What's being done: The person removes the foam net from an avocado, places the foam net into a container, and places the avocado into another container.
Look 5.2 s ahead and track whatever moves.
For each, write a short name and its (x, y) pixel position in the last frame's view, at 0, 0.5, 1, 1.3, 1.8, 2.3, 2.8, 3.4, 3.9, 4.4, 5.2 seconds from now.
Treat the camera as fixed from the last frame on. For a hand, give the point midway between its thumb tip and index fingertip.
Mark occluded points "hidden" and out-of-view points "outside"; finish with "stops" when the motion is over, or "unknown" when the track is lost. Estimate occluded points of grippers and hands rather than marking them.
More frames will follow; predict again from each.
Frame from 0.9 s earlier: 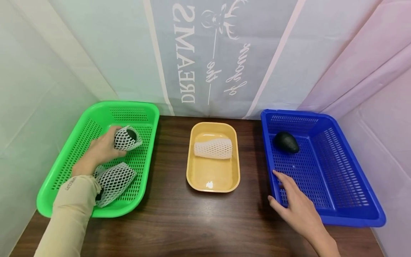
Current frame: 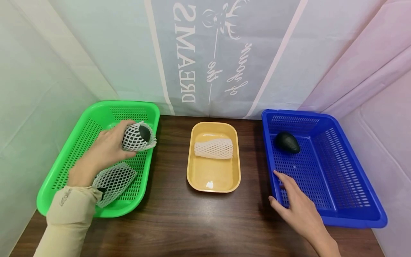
dark green avocado: (136, 136) (145, 143) (155, 153) (162, 162) (170, 175) (182, 192) (191, 202) (200, 211) (208, 216) stops
white foam net: (136, 137) (145, 144) (155, 154) (162, 162) (169, 176) (181, 194) (190, 204) (199, 212) (207, 216) (207, 217) (204, 213)
left hand: (136, 139) (145, 145) (154, 154) (161, 162) (169, 176) (182, 194) (191, 204) (200, 211) (209, 217) (210, 217) (205, 214)

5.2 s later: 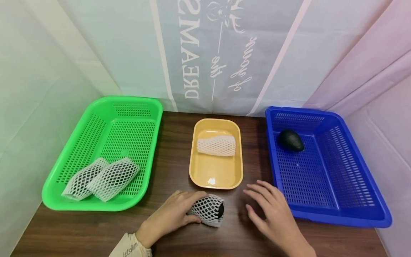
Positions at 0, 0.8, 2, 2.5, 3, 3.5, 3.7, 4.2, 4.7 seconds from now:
dark green avocado: (209, 209) (208, 209) (215, 210) (216, 210) (217, 211) (220, 212) (222, 212) (225, 206) (231, 198)
white foam net: (206, 209) (205, 209) (204, 210) (204, 210) (203, 209) (204, 209) (204, 209) (204, 203) (198, 194)
left hand: (207, 210) (205, 210) (203, 210) (203, 211) (202, 212) (201, 210) (200, 211) (198, 207) (192, 198)
right hand: (250, 200) (224, 215) (218, 212) (218, 213) (217, 213) (219, 213) (220, 213) (225, 209) (237, 202)

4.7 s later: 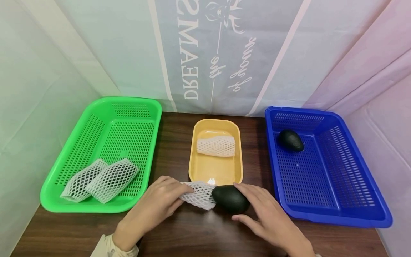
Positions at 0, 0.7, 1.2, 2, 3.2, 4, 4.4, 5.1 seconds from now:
dark green avocado: (231, 198) (248, 189) (267, 178) (294, 157) (297, 138) (289, 142) (287, 144) (287, 151)
white foam net: (198, 195) (199, 183) (205, 172) (208, 165) (215, 159) (220, 160) stops
left hand: (192, 199) (192, 185) (198, 174) (203, 167) (216, 162) (222, 159) (220, 158) (217, 160)
right hand: (237, 203) (252, 193) (275, 182) (300, 160) (305, 136) (292, 140) (289, 142) (292, 151)

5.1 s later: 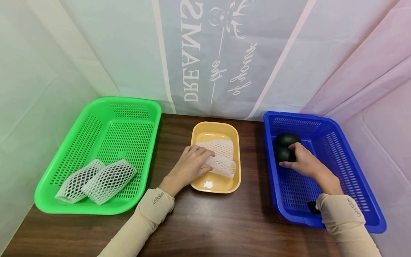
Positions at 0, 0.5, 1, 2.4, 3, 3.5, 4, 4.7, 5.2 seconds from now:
white foam net: (218, 166) (216, 169) (215, 172) stops
left hand: (216, 162) (214, 164) (211, 166) (198, 165) (185, 163) (171, 160) (157, 160) (144, 159) (136, 162)
right hand: (290, 155) (289, 153) (287, 154) (274, 176) (275, 181) stops

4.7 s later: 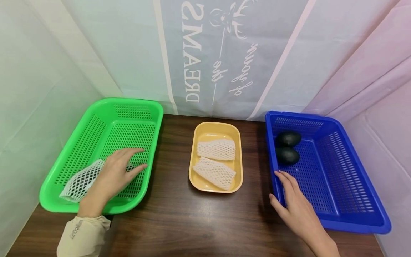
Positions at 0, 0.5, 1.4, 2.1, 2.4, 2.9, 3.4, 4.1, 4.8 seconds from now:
dark green avocado: (113, 180) (113, 180) (113, 180) (115, 178) (115, 178) (116, 177) (116, 177) (119, 168) (128, 163)
white foam net: (112, 181) (112, 181) (112, 181) (116, 178) (116, 178) (117, 177) (117, 177) (120, 168) (129, 162)
left hand: (146, 159) (138, 162) (129, 170) (125, 176) (125, 176) (125, 176) (124, 175) (125, 168) (131, 164)

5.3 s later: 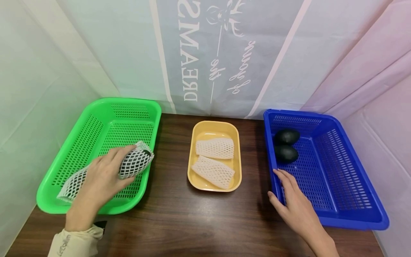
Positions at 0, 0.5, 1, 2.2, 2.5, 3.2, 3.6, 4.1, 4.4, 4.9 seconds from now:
dark green avocado: (133, 163) (144, 166) (157, 172) (185, 198) (189, 204) (195, 209) (199, 212) (202, 213) stops
white foam net: (133, 163) (144, 166) (157, 172) (185, 198) (189, 204) (195, 209) (199, 212) (202, 213) stops
left hand: (136, 164) (146, 168) (160, 175) (188, 203) (193, 208) (200, 213) (204, 216) (208, 218) stops
right hand: (275, 182) (275, 182) (275, 182) (275, 182) (275, 183) (259, 189) (239, 205) (231, 213) (229, 214) (222, 217)

